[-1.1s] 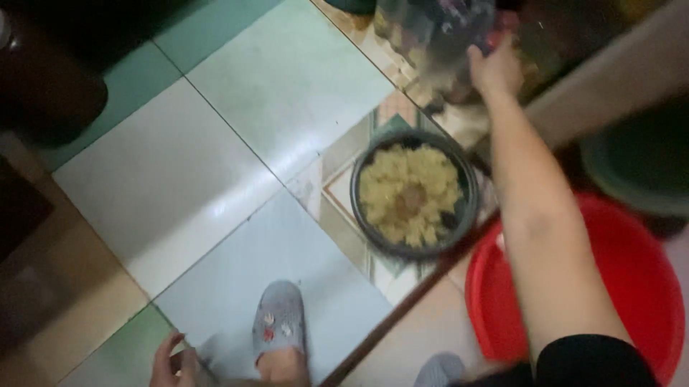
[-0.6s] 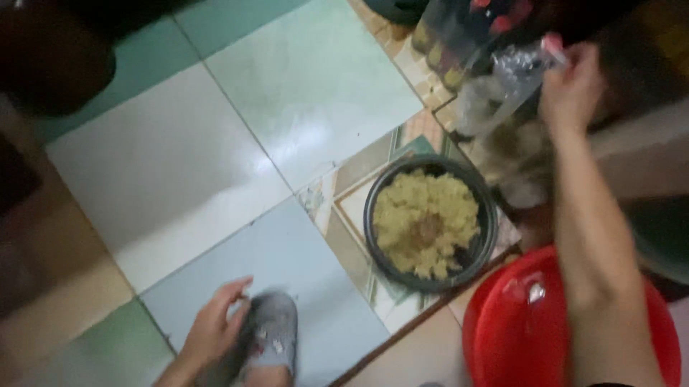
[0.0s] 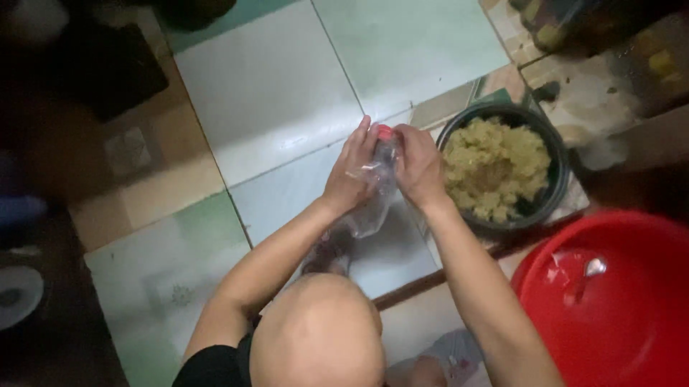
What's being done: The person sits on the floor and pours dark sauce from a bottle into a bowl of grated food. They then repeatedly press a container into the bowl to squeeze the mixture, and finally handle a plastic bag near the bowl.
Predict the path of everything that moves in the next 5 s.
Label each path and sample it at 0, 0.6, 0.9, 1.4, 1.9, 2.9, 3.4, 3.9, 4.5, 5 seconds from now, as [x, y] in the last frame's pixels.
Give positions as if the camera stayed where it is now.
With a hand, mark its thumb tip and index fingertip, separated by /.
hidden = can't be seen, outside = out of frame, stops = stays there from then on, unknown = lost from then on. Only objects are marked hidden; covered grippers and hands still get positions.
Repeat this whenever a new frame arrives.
dark sauce bottle with red cap: [377, 167] [373, 174] [368, 181] [370, 184] [368, 180] [356, 185] [350, 188] [385, 44] [404, 103] [389, 122]
clear plastic bag: [368, 196] [375, 199] [365, 200] [366, 209] [363, 198] [360, 203] [366, 210] [353, 200] [351, 201] [361, 216]
left hand: [378, 163]/[374, 119] [369, 145]/[371, 144] [367, 173]/[372, 139] [357, 165]/[367, 153] [358, 174]/[372, 160] [361, 179]/[362, 165] [350, 171]/[344, 159] [418, 18]/[415, 8] [400, 115]/[397, 99] [358, 218]/[367, 195]
right hand: [398, 136]/[398, 125] [387, 165]/[381, 158] [390, 161]/[379, 147] [382, 166]/[375, 153] [385, 170]/[378, 155] [375, 162]/[376, 159] [379, 168]/[390, 159] [381, 183]/[380, 175] [382, 180]/[389, 171] [392, 186]/[390, 189]

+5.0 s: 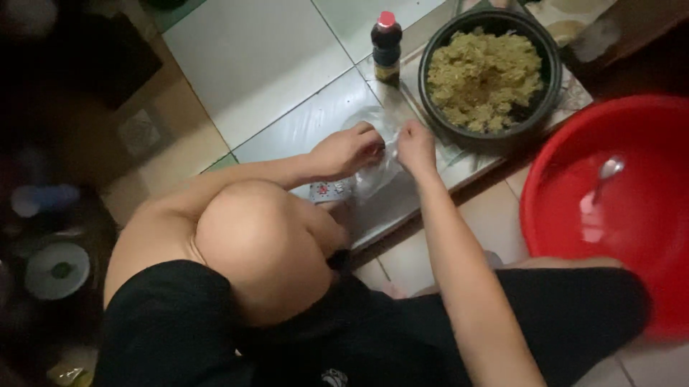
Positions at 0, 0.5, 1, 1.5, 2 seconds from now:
dark sauce bottle with red cap: [386, 51] [383, 62] [367, 35] hidden hidden
clear plastic bag: [377, 159] [411, 217] [363, 135] outside hidden
left hand: [371, 157]/[377, 133] [383, 72]/[379, 54] [352, 42]/[365, 27] outside outside
right hand: [405, 127]/[405, 131] [444, 174]/[441, 174] [401, 85]/[389, 70] unknown

